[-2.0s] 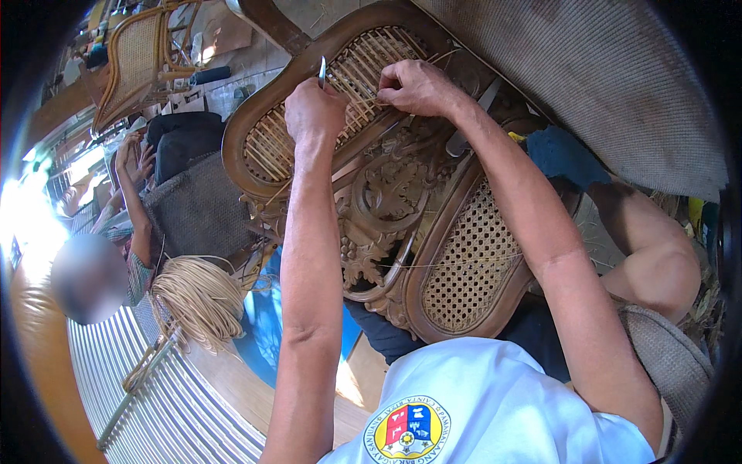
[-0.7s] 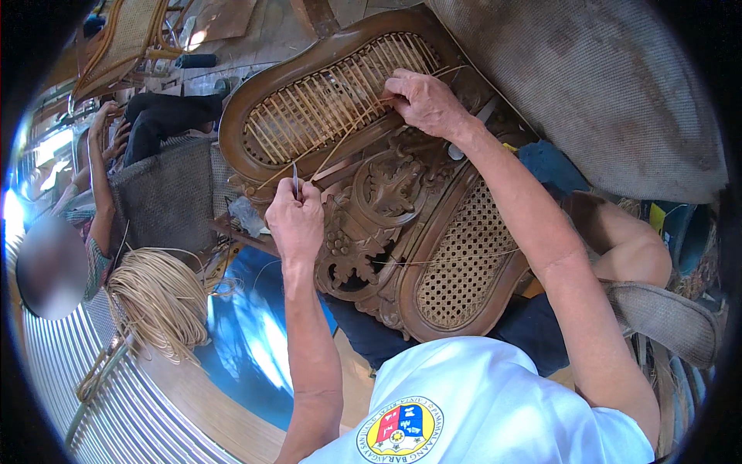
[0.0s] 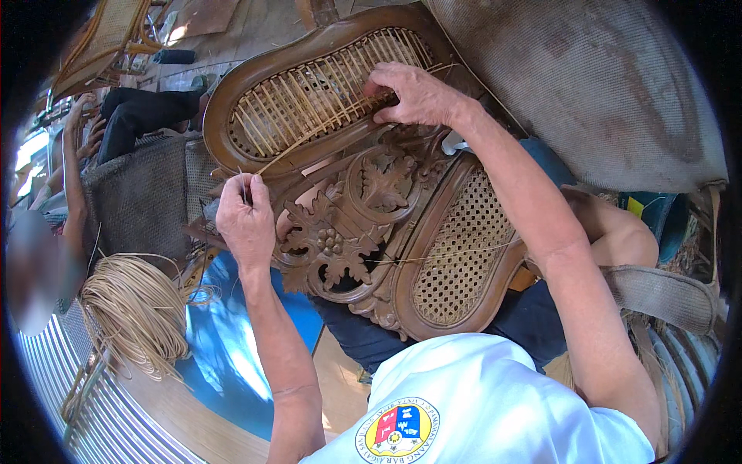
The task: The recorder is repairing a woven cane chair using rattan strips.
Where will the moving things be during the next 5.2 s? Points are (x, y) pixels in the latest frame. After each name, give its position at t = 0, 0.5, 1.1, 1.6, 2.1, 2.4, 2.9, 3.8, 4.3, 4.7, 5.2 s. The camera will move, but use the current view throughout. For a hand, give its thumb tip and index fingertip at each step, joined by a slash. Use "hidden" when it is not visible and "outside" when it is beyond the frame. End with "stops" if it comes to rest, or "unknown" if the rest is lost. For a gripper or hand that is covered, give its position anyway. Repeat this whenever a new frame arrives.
small metal knife: (245, 189) (243, 202) (234, 198) (234, 198) (234, 195) (247, 129) (325, 72) (319, 70) (329, 77) (331, 82) (337, 88)
long thin rattan strip: (290, 151) (296, 159) (295, 154) (294, 151) (300, 151) (330, 121) (368, 82) (378, 92) (354, 96) (351, 103) (352, 94)
left hand: (255, 176)/(252, 181) (264, 190)/(264, 192) (260, 186)/(261, 190) (258, 183)/(259, 187) (265, 185)/(265, 192) (303, 121)/(302, 129) (345, 88)/(326, 91) (341, 95)/(324, 96) (343, 92)/(330, 90) stops
right hand: (380, 110)/(374, 90) (382, 123)/(374, 93) (381, 124)/(378, 85) (381, 123)/(377, 94) (370, 126)/(365, 98) (363, 112)/(356, 111) (390, 78)/(389, 81) (406, 50)/(398, 53) (365, 92)/(371, 90) (364, 93)/(369, 90) (362, 90)/(365, 83)

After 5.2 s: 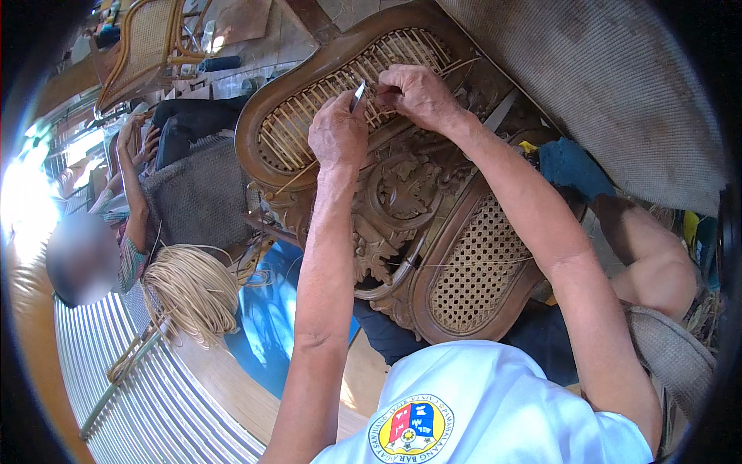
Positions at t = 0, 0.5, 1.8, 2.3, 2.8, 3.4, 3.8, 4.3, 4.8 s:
small metal knife: (357, 97) (327, 92) (329, 89) (336, 97) (337, 104) (349, 126) (274, 220) (338, 119) (304, 157)
long thin rattan strip: (372, 102) (366, 102) (367, 105) (370, 105) (367, 105) (371, 124) (323, 157) (360, 127) (353, 138)
left hand: (362, 98)/(354, 97) (349, 92)/(343, 99) (349, 104)/(346, 101) (357, 115)/(354, 110) (362, 119)/(357, 113) (351, 138)/(342, 140) (284, 208)/(283, 209) (340, 133)/(328, 137) (315, 162)/(309, 169)
right hand: (382, 97)/(385, 89) (380, 104)/(384, 92) (384, 104)/(387, 95) (385, 105)/(386, 96) (378, 106)/(379, 96) (390, 104)/(386, 93) (396, 112)/(390, 101) (387, 130)/(378, 107) (415, 145)/(408, 108)

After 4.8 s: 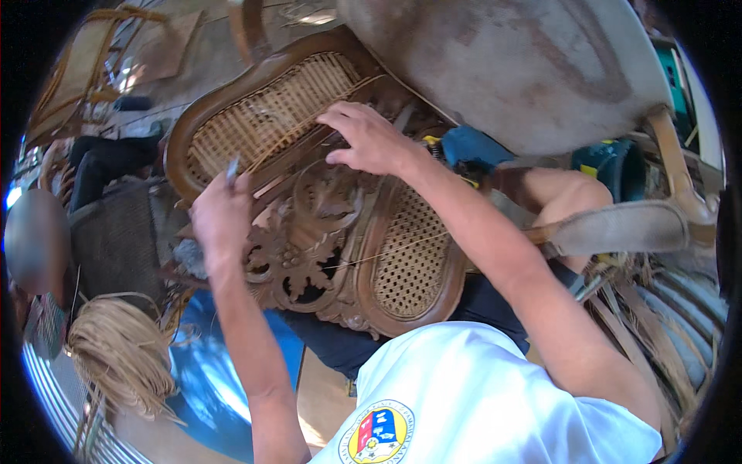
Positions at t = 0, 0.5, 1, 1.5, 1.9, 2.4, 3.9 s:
small metal knife: (232, 173) (210, 246) (218, 233) (217, 240) (223, 232) (221, 234) (393, 300)
long thin rattan strip: (278, 151) (317, 258) (337, 206) (310, 222) (313, 218) (323, 217) (422, 184)
blue sponge: (473, 147) (471, 144) (382, 89) (252, 175) (312, 73) (285, 99) (458, 141)
left hand: (243, 176)/(236, 186) (213, 226)/(212, 231) (220, 218)/(219, 223) (219, 221)/(218, 227) (223, 217)/(221, 226) (225, 215)/(223, 221) (415, 304)/(407, 291)
right hand: (335, 152)/(328, 118) (468, 160)/(482, 121) (393, 89)/(395, 65) (277, 153)/(275, 145) (316, 82)/(321, 68) (285, 85)/(287, 74) (400, 276)/(404, 263)

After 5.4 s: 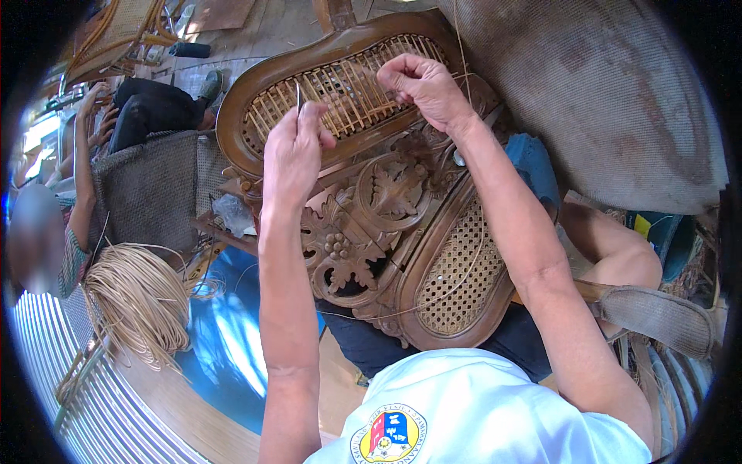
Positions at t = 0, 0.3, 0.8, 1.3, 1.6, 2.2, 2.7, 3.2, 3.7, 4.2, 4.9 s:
small metal knife: (299, 100) (333, 88) (322, 86) (322, 81) (340, 91) (335, 105) (322, 96) (304, 85) (308, 87) (330, 97) (257, 201)
long thin rattan strip: (354, 104) (360, 95) (359, 107) (355, 108) (355, 106) (353, 113) (351, 112) (349, 109) (346, 114) (347, 117) (306, 161)
left hand: (316, 109)/(321, 118) (347, 92)/(333, 99) (344, 100)/(329, 106) (340, 102)/(320, 103) (341, 101)/(334, 98) (341, 114)/(334, 112) (333, 101)/(323, 107) (336, 103)/(320, 113) (328, 105)/(316, 105) (335, 114)/(327, 116) (276, 189)/(271, 195)
right hand: (384, 74)/(383, 77) (371, 103)/(373, 98) (373, 105)/(377, 99) (374, 103)/(379, 98) (368, 102)/(375, 99) (362, 104)/(370, 100) (363, 113)/(365, 106) (366, 111)/(368, 106) (366, 111)/(368, 107) (357, 117)/(359, 109) (377, 119)/(361, 110)

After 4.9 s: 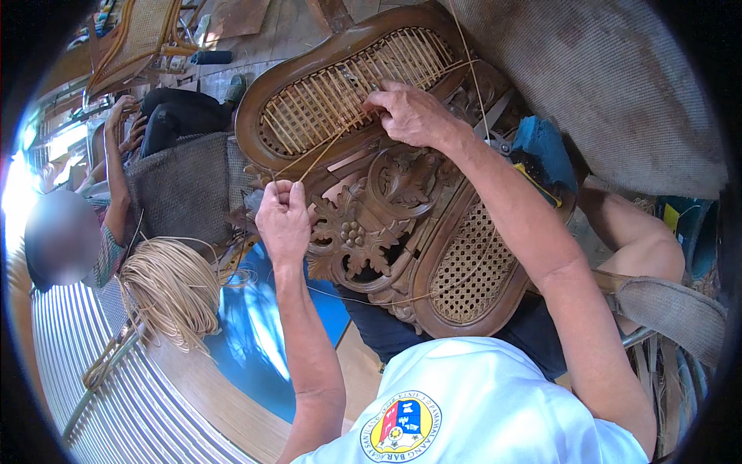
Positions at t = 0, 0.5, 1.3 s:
small metal knife: (278, 193) (288, 197) (294, 81)
long thin rattan strip: (322, 154) (328, 159) (348, 86)
left hand: (294, 181)/(291, 187) (308, 191)/(306, 197) (327, 89)/(320, 99)
right hand: (388, 111)/(372, 103) (372, 120)/(358, 115) (366, 97)/(360, 92)

